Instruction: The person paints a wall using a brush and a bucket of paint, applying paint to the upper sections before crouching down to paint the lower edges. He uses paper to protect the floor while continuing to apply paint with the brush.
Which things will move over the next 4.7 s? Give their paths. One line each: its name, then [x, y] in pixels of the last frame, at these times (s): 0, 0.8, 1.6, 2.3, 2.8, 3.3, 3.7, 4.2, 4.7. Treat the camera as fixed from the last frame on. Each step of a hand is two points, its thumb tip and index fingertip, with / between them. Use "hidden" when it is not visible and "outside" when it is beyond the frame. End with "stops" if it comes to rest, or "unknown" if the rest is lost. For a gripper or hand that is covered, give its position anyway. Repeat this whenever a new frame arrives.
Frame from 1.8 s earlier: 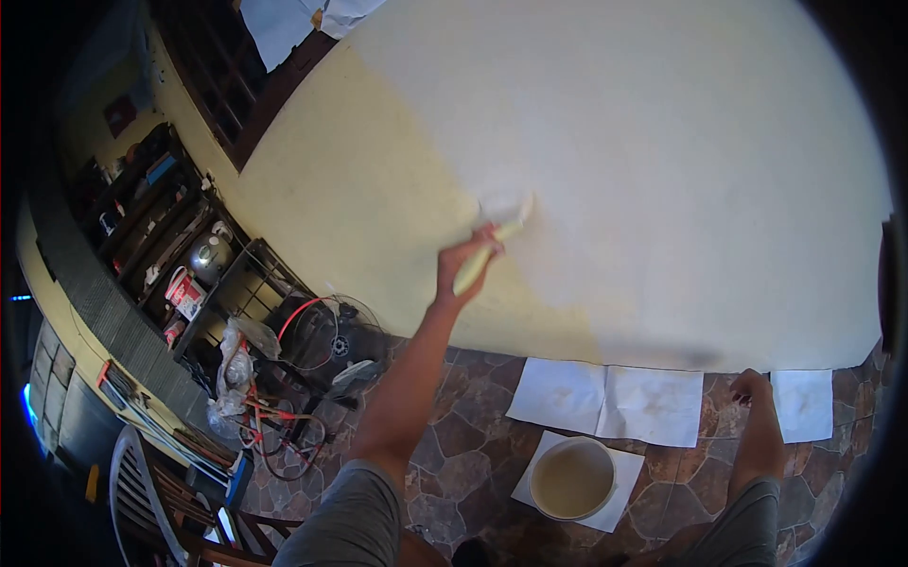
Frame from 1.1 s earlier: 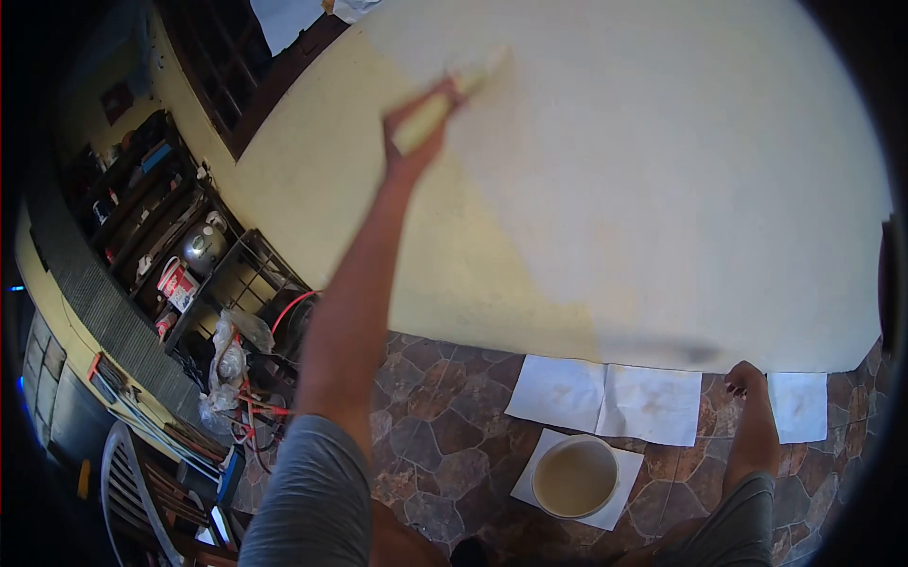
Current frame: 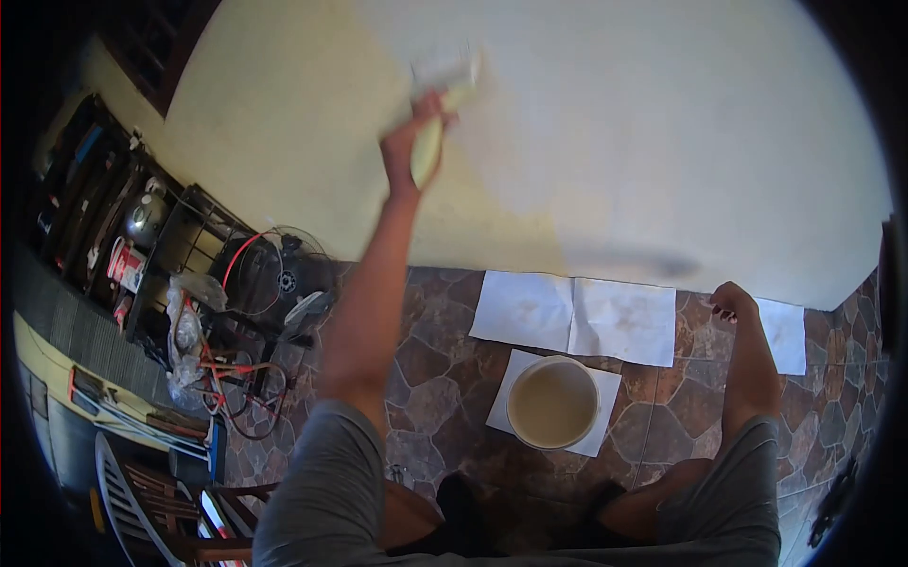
paintbrush with pale yellow handle: [445, 102] [483, 186] [523, 209] [536, 285] [527, 229] [544, 270] [540, 280] stops
left hand: [442, 116]/[448, 107] [504, 173]/[511, 166] [519, 220]/[528, 217] [535, 297]/[540, 295] [533, 241]/[541, 234] [540, 287]/[549, 283] [538, 291]/[546, 287] [544, 288]/[552, 283] [541, 287]/[552, 280]
right hand: [713, 301]/[715, 310] [726, 313]/[727, 316] [731, 315]/[733, 317] [736, 321]/[738, 324] [736, 315]/[737, 317] [737, 321]/[739, 324] [736, 318]/[738, 322] [735, 316]/[738, 319] [648, 275]/[658, 293]

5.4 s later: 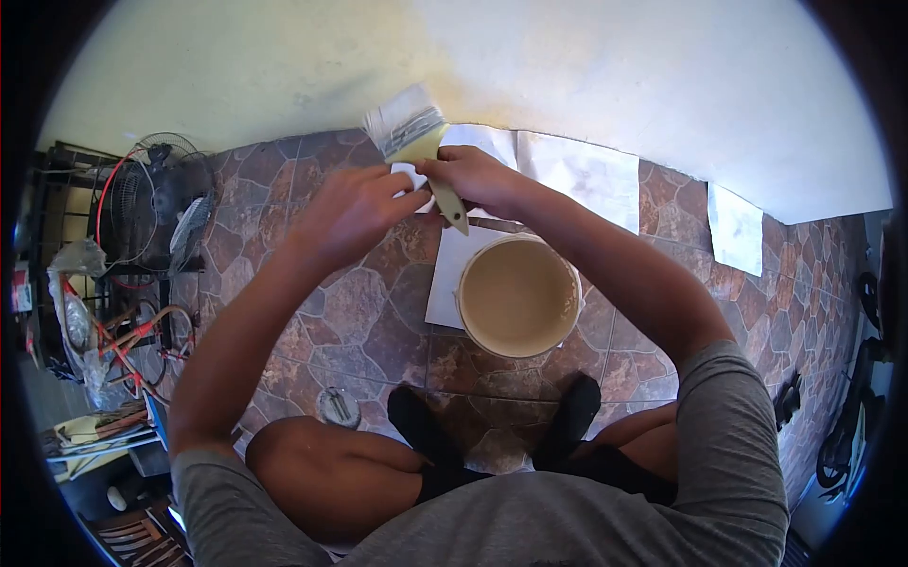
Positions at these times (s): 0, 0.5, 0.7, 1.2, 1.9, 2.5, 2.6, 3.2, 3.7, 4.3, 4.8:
paintbrush with pale yellow handle: [418, 147] [517, 131] [534, 137] [496, 126] [487, 156] [486, 123] [484, 116] [487, 136] [486, 127] [475, 91] [482, 93]
left hand: [405, 210]/[418, 198] [400, 260]/[413, 244] [404, 262]/[416, 249] [411, 217]/[422, 196] [412, 226]/[419, 206] stops
right hand: [424, 162]/[420, 174] [526, 154]/[535, 156] [539, 166]/[547, 166] [503, 139]/[517, 141] [493, 161]/[504, 178] [489, 121]/[484, 125] [488, 123]/[485, 129] [488, 134]/[487, 138] [487, 124]/[484, 124] [490, 93]/[487, 98] [493, 92]/[495, 95]

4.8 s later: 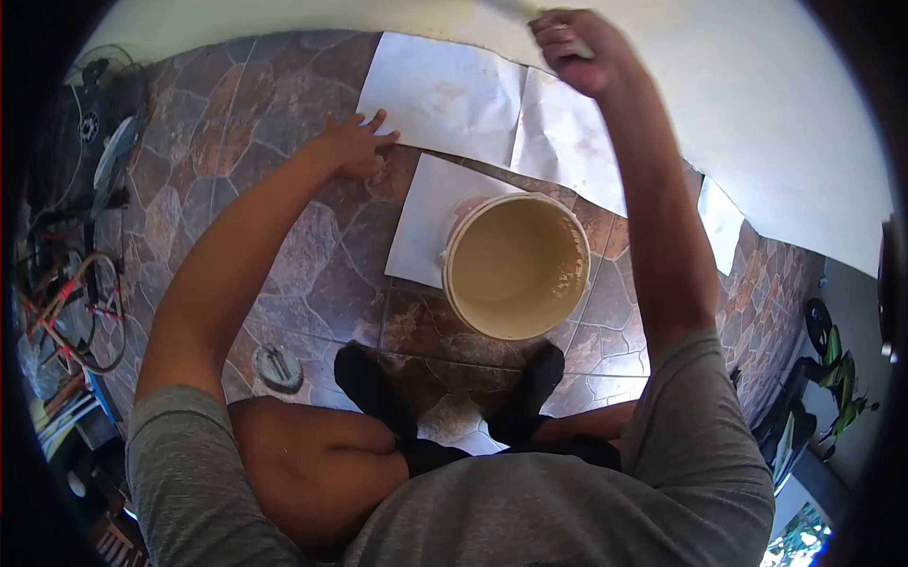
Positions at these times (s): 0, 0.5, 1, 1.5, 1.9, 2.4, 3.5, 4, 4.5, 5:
paintbrush with pale yellow handle: [531, 13] [580, 3] [507, 21] outside [489, 9] outside [486, 32] [459, 18] outside [486, 53]
right hand: [544, 16]/[549, 20] outside [491, 38]/[476, 62] unknown

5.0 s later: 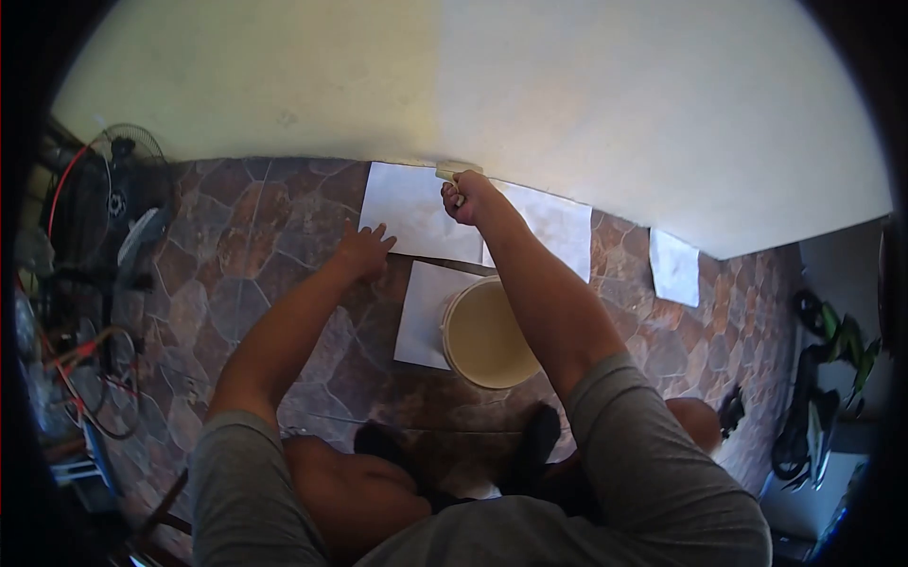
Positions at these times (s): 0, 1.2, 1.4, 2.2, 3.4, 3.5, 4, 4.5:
paintbrush with pale yellow handle: [453, 176] [497, 95] [499, 105] [524, 101] [530, 177] [517, 164] [541, 179] [515, 167]
right hand: [454, 173]/[447, 179] [499, 102]/[497, 115] [497, 119]/[486, 142] [519, 113]/[507, 133] [527, 202]/[526, 207] [507, 197]/[505, 203] [538, 203]/[539, 211] [520, 187]/[526, 197]

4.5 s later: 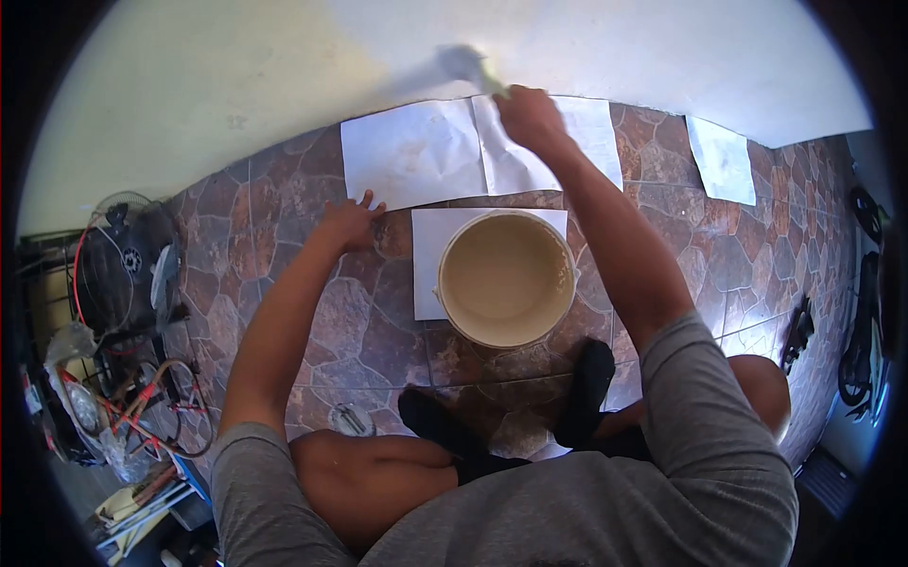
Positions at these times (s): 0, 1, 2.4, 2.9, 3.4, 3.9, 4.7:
paintbrush with pale yellow handle: [485, 77] [537, 85] [497, 112] [496, 106] [513, 271] [492, 274] [468, 120]
left hand: [364, 236]/[382, 205] [367, 242]/[380, 206] [363, 242]/[380, 206] [368, 249]/[380, 205] [362, 243]/[378, 206] [353, 229]/[360, 199] [321, 232]/[321, 216]
right hand: [498, 97]/[513, 107] [536, 103]/[552, 114] [517, 133]/[534, 137] [512, 119]/[538, 127] [533, 275]/[559, 263] [508, 278]/[519, 270] [500, 131]/[512, 149]

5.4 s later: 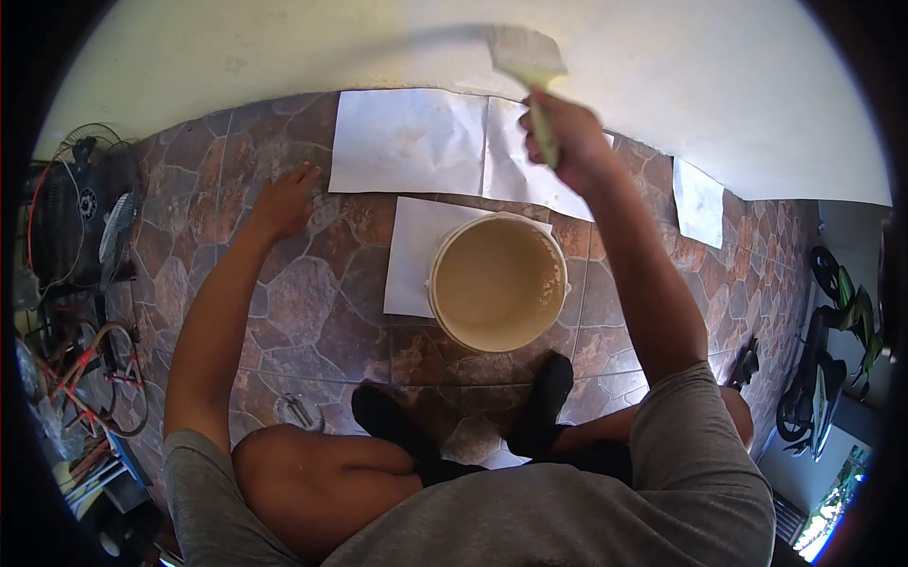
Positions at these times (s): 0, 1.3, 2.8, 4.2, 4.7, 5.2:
paintbrush with pale yellow handle: [533, 77] [514, 96] [476, 91] [501, 104] [480, 87] [625, 141]
left hand: [303, 206]/[315, 169] [292, 216]/[300, 178] [353, 379]/[332, 338] [373, 369]/[354, 320] [318, 274]/[328, 245] [345, 232]/[365, 197]
right hand: [531, 93]/[521, 105] [512, 106]/[494, 129] [485, 123]/[485, 126] [510, 146]/[510, 145] [502, 124]/[497, 125] [609, 156]/[605, 163]

